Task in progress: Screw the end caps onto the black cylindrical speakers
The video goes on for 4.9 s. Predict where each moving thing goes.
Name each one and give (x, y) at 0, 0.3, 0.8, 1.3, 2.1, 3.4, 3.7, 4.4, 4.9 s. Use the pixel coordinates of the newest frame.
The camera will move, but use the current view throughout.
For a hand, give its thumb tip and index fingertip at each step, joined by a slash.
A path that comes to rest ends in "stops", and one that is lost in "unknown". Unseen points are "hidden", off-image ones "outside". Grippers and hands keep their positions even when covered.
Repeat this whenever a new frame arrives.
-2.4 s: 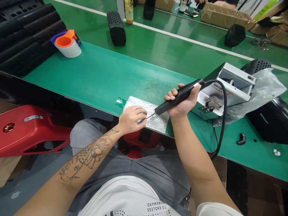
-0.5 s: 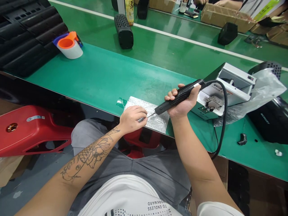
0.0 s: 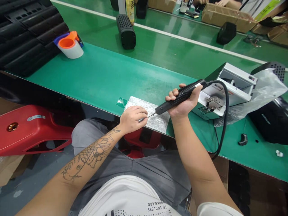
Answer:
black corded electric screwdriver: (180, 97) (180, 96) (181, 96) (181, 96) (182, 97) (173, 103) (174, 103) hidden (267, 117)
black perforated cylindrical speaker: (126, 32) (126, 32) (126, 32) (126, 32) (126, 32) (126, 32) outside (141, 109) (141, 110)
left hand: (146, 116)/(146, 120) (147, 116)/(146, 120) (147, 116)/(146, 120) (147, 115)/(146, 119) (147, 115)/(147, 118) (153, 49)/(135, 39) (146, 43)/(131, 36) (125, 118)/(134, 95) (131, 119)/(132, 94)
right hand: (206, 81)/(182, 87) (206, 81)/(182, 87) (208, 82)/(182, 87) (210, 82)/(182, 87) (210, 82)/(183, 88) (194, 91)/(176, 93) (196, 90)/(178, 92) unknown

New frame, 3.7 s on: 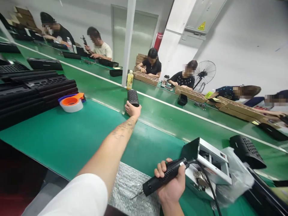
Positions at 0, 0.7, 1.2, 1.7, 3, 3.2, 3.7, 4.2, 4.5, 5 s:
black corded electric screwdriver: (166, 176) hidden outside outside (252, 192) outside hidden outside outside outside
black perforated cylindrical speaker: (133, 100) (131, 209) (130, 209) (129, 209) (139, 201) (138, 202) (132, 215) (126, 215) (125, 213) (128, 211)
left hand: (140, 106)/(128, 100) (107, 202)/(123, 161) (114, 202)/(122, 160) (115, 203)/(122, 160) (119, 195)/(124, 159) (120, 196)/(124, 158) (121, 199)/(126, 159) (122, 199)/(127, 161) stops

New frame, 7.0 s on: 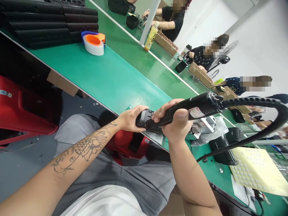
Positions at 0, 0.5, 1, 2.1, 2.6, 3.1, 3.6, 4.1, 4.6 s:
black corded electric screwdriver: (182, 113) (236, 119) (228, 130) (227, 135) (217, 132) (238, 127) (230, 130) (216, 127) (197, 120)
left hand: (143, 130)/(148, 109) (144, 132)/(143, 112) (151, 159)/(162, 156) (154, 129)/(162, 113) (154, 129)/(161, 113) (154, 129)/(161, 113) (152, 129)/(161, 113) (149, 128)/(161, 116) (149, 127)/(161, 116)
right hand: (179, 106)/(169, 108) (261, 109)/(214, 107) (236, 118)/(224, 124) (233, 131)/(209, 127) (217, 127)/(200, 125) (247, 115)/(228, 120) (242, 119)/(226, 124) (227, 119)/(200, 116) (202, 110)/(185, 115)

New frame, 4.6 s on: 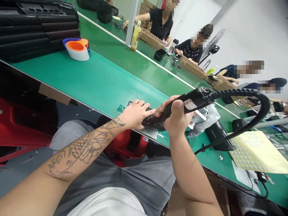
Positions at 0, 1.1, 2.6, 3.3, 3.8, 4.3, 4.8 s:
black corded electric screwdriver: (176, 108) (214, 107) (157, 94) (152, 94) (194, 97) (169, 109) (155, 116)
black perforated cylindrical speaker: (147, 116) (148, 116) (140, 116) (143, 117) (146, 119) (135, 74) (153, 70)
left hand: (143, 124)/(153, 112) (143, 125)/(153, 110) (141, 106)/(142, 103) unknown
right hand: (177, 97)/(168, 106) (222, 92)/(198, 100) (151, 80)/(146, 91) (135, 87)/(137, 96) (233, 80)/(188, 94) (181, 98)/(166, 104) (158, 105)/(151, 110)

